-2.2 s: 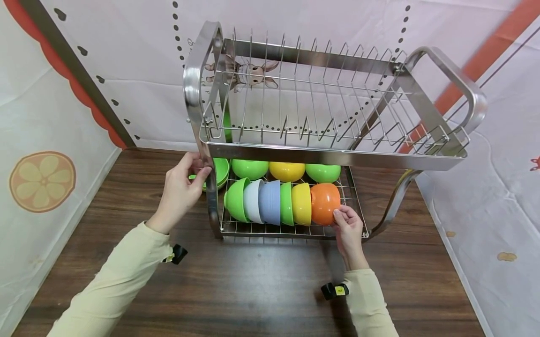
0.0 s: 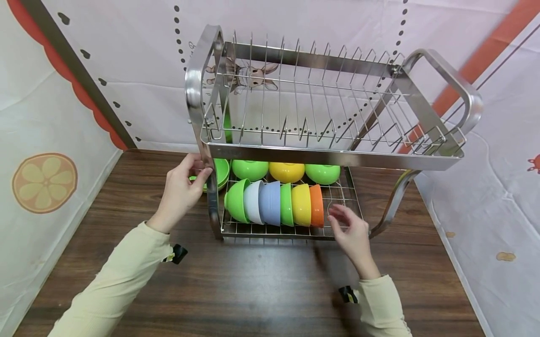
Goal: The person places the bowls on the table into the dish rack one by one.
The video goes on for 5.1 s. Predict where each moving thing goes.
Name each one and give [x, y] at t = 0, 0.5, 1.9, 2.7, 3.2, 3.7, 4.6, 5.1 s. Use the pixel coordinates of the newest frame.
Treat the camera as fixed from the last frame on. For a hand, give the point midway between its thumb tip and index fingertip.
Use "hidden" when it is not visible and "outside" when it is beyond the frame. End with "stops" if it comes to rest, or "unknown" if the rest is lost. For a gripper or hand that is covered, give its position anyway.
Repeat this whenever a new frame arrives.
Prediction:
green bowl: [213, 172] [213, 172] [213, 172] [213, 172] [210, 172] [209, 171] [184, 175] [164, 202]
left hand: [204, 166] [205, 166] [194, 148] [186, 168] [186, 173] [182, 170] [159, 162] [145, 184]
right hand: [330, 212] [396, 197] [393, 201] stops

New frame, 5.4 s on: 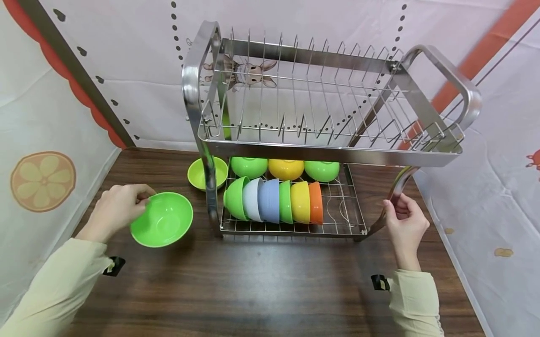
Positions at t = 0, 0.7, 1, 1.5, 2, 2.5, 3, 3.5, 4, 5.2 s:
green bowl: [161, 219] [188, 244] [209, 247] [239, 249] [254, 248] [259, 246] [283, 226] [326, 199] [353, 190] [336, 202]
left hand: [144, 199] [175, 217] [195, 220] [222, 222] [233, 223] [238, 221] [221, 184] [199, 159] stops
right hand: [389, 197] [390, 198] [389, 199] [303, 232] [259, 276] [270, 275] [287, 256] [341, 222] [366, 204] [344, 208]

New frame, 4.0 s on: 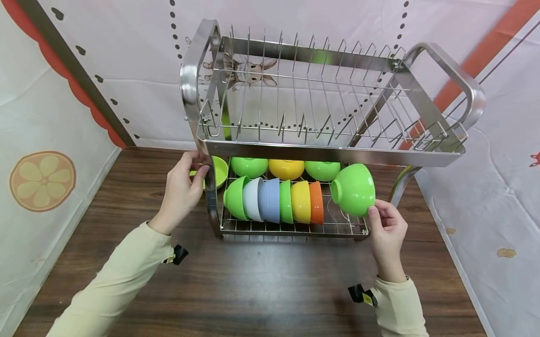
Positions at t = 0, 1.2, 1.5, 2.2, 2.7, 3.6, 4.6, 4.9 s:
green bowl: [354, 190] [337, 201] [335, 202] stops
left hand: [201, 161] [202, 162] [202, 162] [202, 162] [203, 162] [203, 163] [182, 155] [180, 166]
right hand: [368, 204] [345, 208] [342, 209] [336, 213] [336, 213] [393, 202] stops

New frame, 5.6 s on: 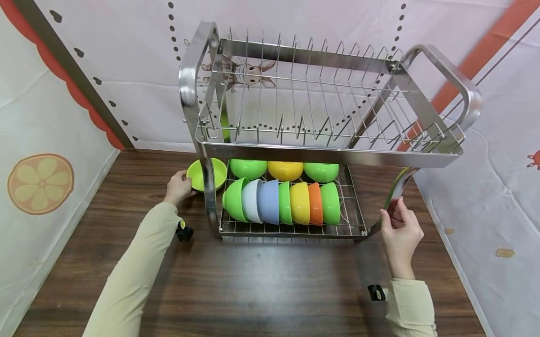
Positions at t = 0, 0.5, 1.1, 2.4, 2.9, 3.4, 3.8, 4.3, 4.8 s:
lime yellow-green bowl: [206, 174] [196, 178] [170, 193] [235, 251] [264, 253] [271, 252] [274, 250] [297, 236] [334, 218]
left hand: [184, 175] [171, 174] [147, 174] [221, 221] [246, 224] [253, 225] [257, 222] [205, 168] [197, 164]
right hand: [389, 205] [389, 205] [388, 205] [386, 205] [302, 255] [272, 283] [280, 281] [298, 270] [336, 248]

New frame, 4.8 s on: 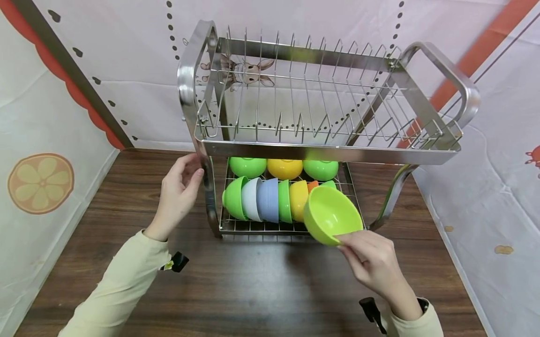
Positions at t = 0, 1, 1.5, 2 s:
lime yellow-green bowl: [332, 215] [362, 195] [354, 200] [348, 202]
right hand: [335, 245] [371, 208] [360, 210] [351, 209]

